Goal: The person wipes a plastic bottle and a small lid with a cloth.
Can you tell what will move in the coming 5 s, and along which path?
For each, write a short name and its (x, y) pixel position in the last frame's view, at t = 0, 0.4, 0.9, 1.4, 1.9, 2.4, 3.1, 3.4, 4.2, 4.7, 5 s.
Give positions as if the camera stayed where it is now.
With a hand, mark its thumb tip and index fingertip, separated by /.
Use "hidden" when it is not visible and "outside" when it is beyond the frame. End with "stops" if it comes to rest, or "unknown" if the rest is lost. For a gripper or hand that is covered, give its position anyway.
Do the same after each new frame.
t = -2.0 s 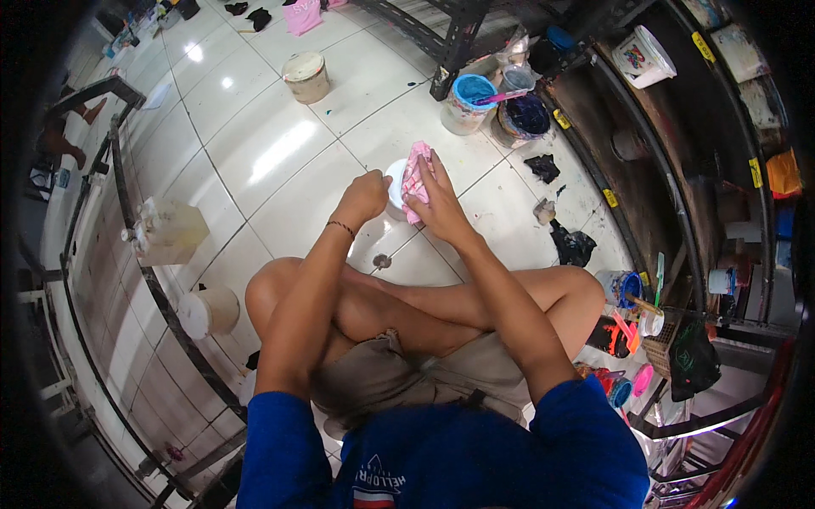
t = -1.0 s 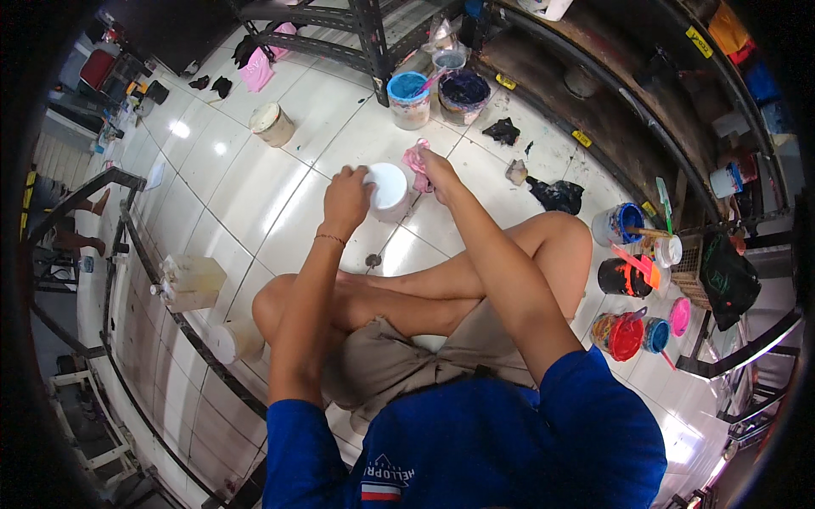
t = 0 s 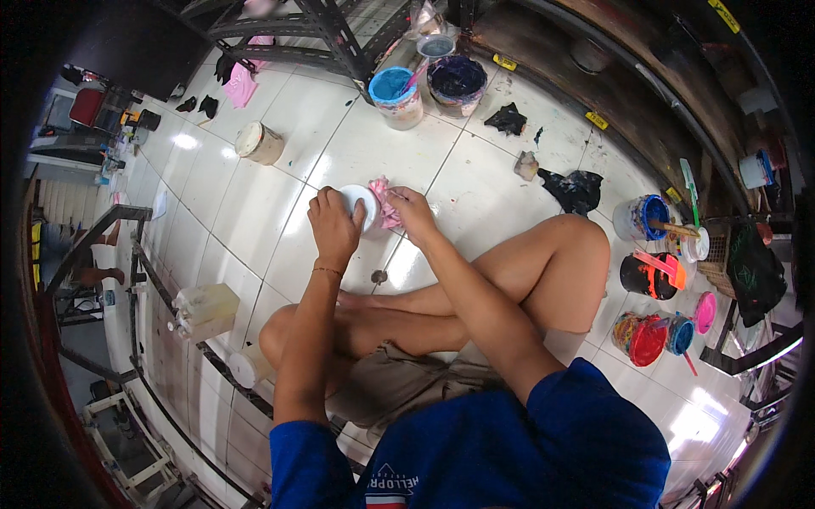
pink cloth: (385, 204) (384, 196) (408, 208) (388, 201) (389, 206) (387, 182) (426, 145) (418, 162) (445, 188) stops
left hand: (361, 204)/(341, 197) (360, 193)/(339, 189) (333, 155)/(317, 142) (364, 183)/(359, 172) (357, 190)/(355, 175) (283, 199)/(279, 186) (141, 330)/(135, 302) (104, 391)/(126, 321) (266, 363)/(283, 325) (275, 355)/(294, 330) (271, 361)/(294, 331)
right hand: (386, 194)/(383, 193) (389, 184)/(391, 184) (399, 194)/(406, 178) (387, 193)/(388, 183) (391, 198)/(386, 196) (395, 172)/(391, 167) (436, 134)/(422, 129) (430, 149)/(422, 149) (454, 176)/(444, 177) (455, 180)/(441, 176) (453, 177)/(438, 173)

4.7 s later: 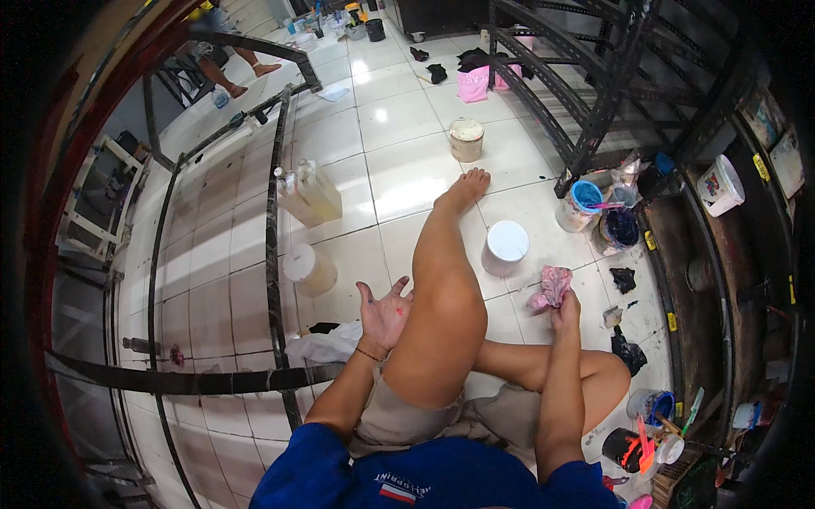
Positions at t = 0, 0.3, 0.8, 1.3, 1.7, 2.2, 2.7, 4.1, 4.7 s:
pink cloth: (550, 288) (552, 286) (552, 284) (553, 284) (573, 246) (653, 195) (587, 226) (500, 251) (502, 236)
left hand: (355, 279)/(402, 277) (350, 279)/(398, 278) (345, 279)/(393, 283) (338, 276)/(388, 275) (242, 261)/(295, 224) (493, 137)/(460, 100) (499, 224)/(490, 210) (489, 224)/(491, 201) (488, 223)/(487, 202)
right hand: (564, 288)/(558, 278) (565, 285)/(558, 275) (566, 285)/(560, 274) (564, 285)/(558, 273) (587, 245)/(587, 228) (667, 194)/(663, 176) (601, 223)/(609, 206) (511, 249)/(505, 251) (513, 234)/(504, 235)

